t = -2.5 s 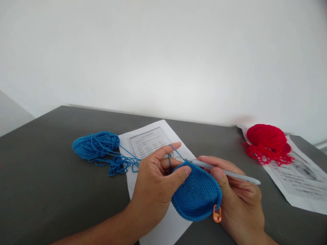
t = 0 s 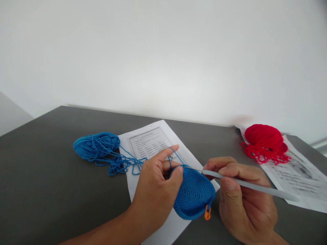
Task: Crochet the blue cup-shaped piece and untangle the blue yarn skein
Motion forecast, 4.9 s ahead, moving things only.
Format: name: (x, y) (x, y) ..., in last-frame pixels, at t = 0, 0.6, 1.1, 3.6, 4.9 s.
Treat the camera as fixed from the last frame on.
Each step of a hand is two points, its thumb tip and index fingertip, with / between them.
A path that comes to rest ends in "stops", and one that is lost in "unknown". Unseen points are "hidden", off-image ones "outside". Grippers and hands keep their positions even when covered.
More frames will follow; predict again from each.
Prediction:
grey crochet hook: (241, 183) (242, 185) (241, 197) (219, 211) (229, 165)
blue cup-shaped crochet piece: (194, 193) (194, 191) (191, 188) (183, 186) (196, 183)
left hand: (186, 169)/(180, 148) (188, 169)/(180, 147) (183, 167)/(181, 147) (186, 161)/(174, 145) (194, 160)/(175, 145)
right hand: (223, 177)/(223, 175) (222, 179)/(219, 174) (210, 182)/(211, 179) (198, 185)/(200, 186) (205, 157)/(201, 157)

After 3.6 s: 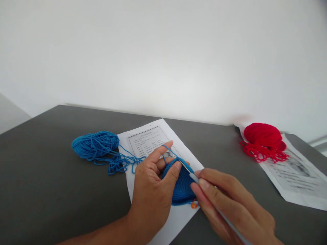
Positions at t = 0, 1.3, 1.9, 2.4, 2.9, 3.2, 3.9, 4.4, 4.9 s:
grey crochet hook: (217, 208) (227, 162) (215, 157) (229, 156) (244, 159) (250, 168) (267, 206) (225, 184) (226, 176)
blue cup-shaped crochet piece: (181, 184) (195, 181) (196, 184) (199, 187) (199, 189) (200, 191) (200, 196) (182, 168) (179, 169)
left hand: (185, 159)/(173, 144) (193, 158)/(174, 143) (196, 163)/(177, 142) (200, 165)/(179, 144) (200, 166)/(179, 144) (198, 166)/(179, 145) (196, 172)/(180, 149) (182, 157)/(166, 140) (192, 160)/(176, 141)
right hand: (197, 183)/(199, 183) (203, 155)/(199, 155) (206, 149)/(195, 154) (224, 151)/(207, 159) (232, 154)/(218, 160) (235, 161)/(219, 163) (216, 185)/(206, 180) (196, 166)/(196, 164) (207, 164)/(204, 171)

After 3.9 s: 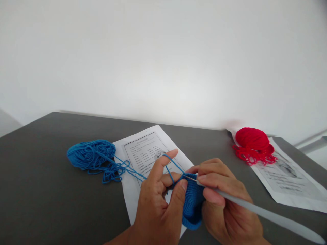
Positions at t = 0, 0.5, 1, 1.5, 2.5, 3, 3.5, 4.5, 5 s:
grey crochet hook: (248, 206) (214, 187) (215, 179) (208, 188) (197, 208) (203, 205) (202, 192) (210, 180) (214, 174)
blue cup-shaped crochet piece: (193, 201) (176, 174) (172, 175) (169, 174) (162, 178) (161, 177) (161, 181) (160, 182) (163, 187)
left hand: (189, 177)/(175, 155) (176, 163)/(161, 147) (185, 166)/(170, 147) (180, 159)/(165, 142) (175, 162)/(158, 135) (174, 161)/(153, 132) (168, 159)/(150, 133) (165, 166)/(157, 135) (175, 168)/(162, 135)
right hand: (206, 188)/(197, 184) (189, 172)/(188, 169) (198, 169)/(196, 176) (188, 179)/(178, 168) (185, 192)/(171, 180) (187, 186)/(172, 178) (195, 196)/(176, 184) (194, 203)/(177, 194) (204, 167)/(193, 167)

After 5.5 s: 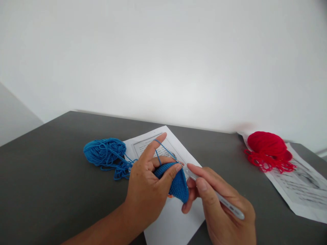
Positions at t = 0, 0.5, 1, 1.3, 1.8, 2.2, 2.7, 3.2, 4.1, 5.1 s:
grey crochet hook: (212, 191) (207, 219) (223, 196) (206, 196) (201, 195) (194, 198) (208, 184) (213, 190) (208, 181) (195, 197)
blue cup-shaped crochet piece: (175, 182) (175, 184) (176, 187) (172, 183) (172, 178) (169, 184) (169, 177) (171, 184) (170, 181) (168, 184)
left hand: (182, 161)/(163, 137) (186, 163)/(165, 131) (188, 165)/(163, 130) (184, 160)/(161, 129) (180, 156)/(157, 127) (182, 165)/(168, 123) (180, 158)/(157, 121) (183, 162)/(161, 125) (182, 159)/(160, 126) (180, 164)/(165, 124)
right hand: (197, 182)/(190, 165) (191, 204)/(187, 181) (213, 187)/(201, 171) (197, 195)/(195, 173) (190, 194)/(188, 170) (188, 205)/(184, 175) (206, 188)/(191, 164) (208, 189)/(197, 169) (210, 181)/(196, 167) (189, 202)/(195, 180)

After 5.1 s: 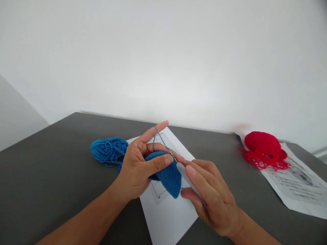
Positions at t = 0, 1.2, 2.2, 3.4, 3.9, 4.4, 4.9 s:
grey crochet hook: (190, 182) (194, 168) (224, 177) (205, 165) (202, 162) (202, 162) (208, 161)
blue cup-shaped crochet piece: (168, 175) (162, 173) (163, 178) (184, 180) (184, 186) (183, 188) (182, 191)
left hand: (178, 156)/(166, 124) (178, 158)/(168, 131) (180, 165)/(179, 139) (190, 165)/(178, 148) (189, 166)/(173, 147) stops
right hand: (186, 190)/(189, 165) (219, 182)/(197, 172) (220, 180)/(206, 168) (197, 161)/(195, 156) (200, 158)/(194, 156) (200, 156)/(192, 155) (206, 156)/(199, 158)

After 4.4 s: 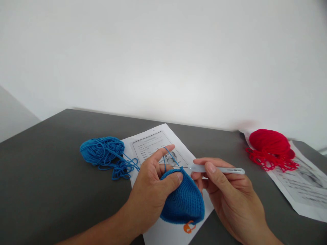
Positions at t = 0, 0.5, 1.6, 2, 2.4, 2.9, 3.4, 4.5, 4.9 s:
grey crochet hook: (207, 169) (216, 169) (202, 168) (207, 179) (206, 183) (209, 176) (210, 176) (211, 178) (210, 182)
left hand: (190, 173)/(174, 148) (191, 173)/(174, 148) (182, 172)/(168, 145) (178, 170)/(164, 145) (181, 168)/(165, 144) (181, 164)/(172, 144) (184, 164)/(172, 143) (191, 174)/(168, 145) (188, 179)/(166, 146)
right hand: (205, 162)/(196, 161) (213, 163)/(204, 164) (206, 163)/(196, 161) (195, 173)/(191, 167) (188, 178)/(189, 173) (193, 172)/(194, 163) (196, 173)/(196, 163) (195, 174)/(198, 167) (194, 178)/(194, 173)

